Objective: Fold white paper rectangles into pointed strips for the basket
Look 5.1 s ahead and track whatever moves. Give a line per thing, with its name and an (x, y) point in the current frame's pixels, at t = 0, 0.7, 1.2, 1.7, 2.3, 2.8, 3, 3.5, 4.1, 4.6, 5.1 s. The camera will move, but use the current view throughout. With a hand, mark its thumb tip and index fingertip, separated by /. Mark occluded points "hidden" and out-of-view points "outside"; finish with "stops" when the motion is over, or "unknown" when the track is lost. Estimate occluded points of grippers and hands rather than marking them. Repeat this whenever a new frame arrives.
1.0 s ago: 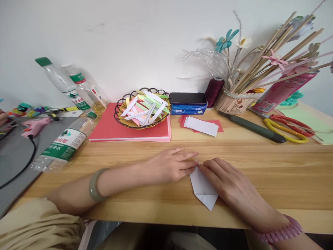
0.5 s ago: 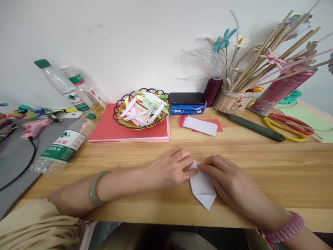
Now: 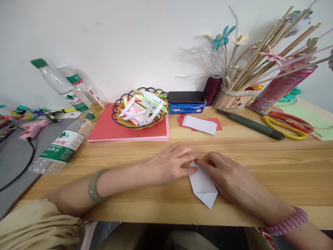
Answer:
white paper folded into a pointed strip: (202, 184) (199, 184) (198, 183) (194, 172) (199, 163) (200, 156) (198, 152) stops
left hand: (192, 173)/(196, 169) (188, 173)/(195, 168) (189, 172)/(195, 169) (185, 165)/(193, 165) (192, 170)/(187, 168) (192, 159)/(185, 163) (189, 154)/(187, 158) stops
right hand: (208, 169)/(198, 167) (214, 177)/(200, 167) (227, 182)/(208, 176) (209, 172)/(203, 173) (214, 170)/(210, 173) (215, 161)/(212, 167) (211, 155)/(210, 161) (211, 152)/(212, 160) (211, 150)/(212, 157) (210, 159)/(208, 160) (209, 151)/(209, 159)

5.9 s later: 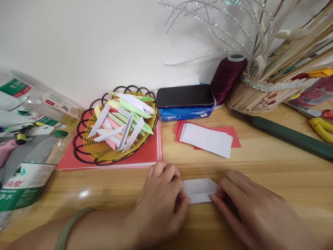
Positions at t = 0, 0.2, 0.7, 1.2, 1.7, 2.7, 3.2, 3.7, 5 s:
white paper folded into a pointed strip: (198, 190) (199, 192) (199, 192) (200, 198) (197, 198) (198, 197) (200, 237) (204, 224) (203, 212)
left hand: (183, 194)/(181, 199) (181, 193)/(183, 195) (198, 203)/(192, 189) (179, 218)/(188, 207) (179, 216)/(184, 209) (172, 206)/(177, 198) (198, 229)/(209, 204) (197, 244)/(191, 226) (184, 208)/(183, 213)
right hand: (219, 192)/(223, 202) (218, 193)/(224, 201) (231, 221)/(209, 202) (237, 234)/(212, 209) (226, 237)/(201, 210) (249, 246)/(217, 216) outside outside/(220, 225) (230, 230)/(223, 226)

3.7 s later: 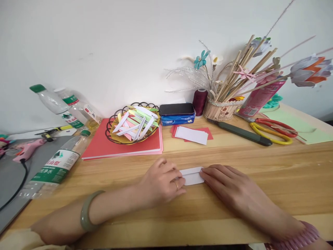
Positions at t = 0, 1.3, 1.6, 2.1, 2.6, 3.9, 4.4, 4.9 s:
white paper folded into a pointed strip: (191, 176) (191, 171) (190, 172) (189, 171) (191, 172) (188, 178) (186, 179) (185, 180)
left hand: (187, 186)/(184, 182) (179, 173)/(178, 176) (181, 176)/(178, 175) (179, 171)/(178, 174) (184, 178)/(187, 178) (179, 175)/(182, 167) (178, 176)/(182, 171) (176, 173)/(178, 174)
right hand: (212, 184)/(201, 177) (205, 175)/(202, 176) (204, 175)/(202, 180) (200, 170)/(204, 178) (203, 167)/(203, 169) (200, 179)/(196, 173) (200, 175)/(192, 176) (201, 182)/(193, 179)

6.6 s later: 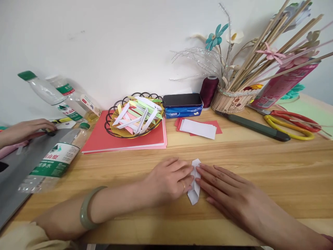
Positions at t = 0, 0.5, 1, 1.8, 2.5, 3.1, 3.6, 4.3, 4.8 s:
left hand: (196, 183)/(193, 178) (195, 185)/(193, 177) (195, 185)/(193, 178) (191, 186)/(196, 184) (189, 189)/(196, 184) (186, 188)/(196, 185) (193, 189)/(196, 184) (188, 188)/(196, 189) (190, 187)/(201, 183)
right hand: (211, 195)/(194, 178) (215, 203)/(194, 183) (211, 210)/(191, 190) (219, 233)/(194, 194) (217, 192)/(200, 170) (216, 223)/(196, 178) (209, 195)/(195, 170) (214, 185)/(196, 166) (214, 188)/(199, 166)

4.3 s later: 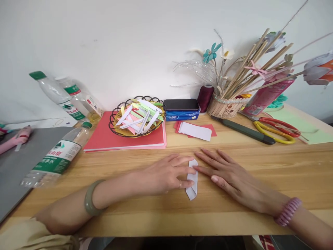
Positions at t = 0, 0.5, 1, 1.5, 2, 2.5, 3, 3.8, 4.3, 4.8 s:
white paper folded into a pointed strip: (192, 179) (196, 176) (196, 177) (196, 176) (197, 180) (200, 175) (201, 179) (198, 174) stops
left hand: (185, 184)/(192, 186) (187, 183)/(197, 180) (189, 172)/(197, 167) (185, 173)/(196, 168) (187, 171)/(196, 168) (201, 198)/(197, 182) (197, 189)/(192, 183) (199, 179)/(196, 177) (190, 181)/(190, 179) (187, 179)/(186, 182)
right hand: (209, 181)/(193, 164) (209, 184)/(196, 164) (208, 198)/(197, 183) (213, 197)/(197, 178) (222, 219)/(198, 200) (218, 217)/(200, 202) (215, 187)/(206, 182) (205, 168)/(209, 173) (208, 164)/(211, 168) (213, 170)/(209, 167)

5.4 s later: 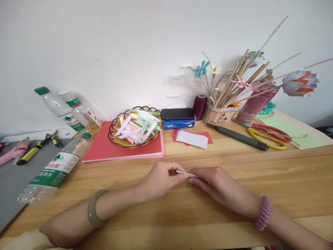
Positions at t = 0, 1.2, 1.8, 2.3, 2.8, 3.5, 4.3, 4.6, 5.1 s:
white paper folded into a pointed strip: (186, 174) hidden (197, 199) (198, 183) (193, 175) (193, 176) (192, 177) (190, 168) hidden
left hand: (186, 175)/(186, 178) (180, 192)/(181, 198) (184, 194)/(183, 200) (184, 181)/(181, 187) (189, 177)/(184, 184) (189, 177)/(189, 183) (184, 177)/(179, 181) (174, 168)/(172, 178) (132, 117)/(135, 122)
right hand: (192, 176)/(192, 185) (203, 202)/(197, 207) (204, 204)/(199, 209) (215, 186)/(223, 202) (202, 171)/(204, 186) (202, 168)/(203, 178) (206, 172)/(198, 173) (203, 163)/(204, 172) (204, 146)/(203, 147)

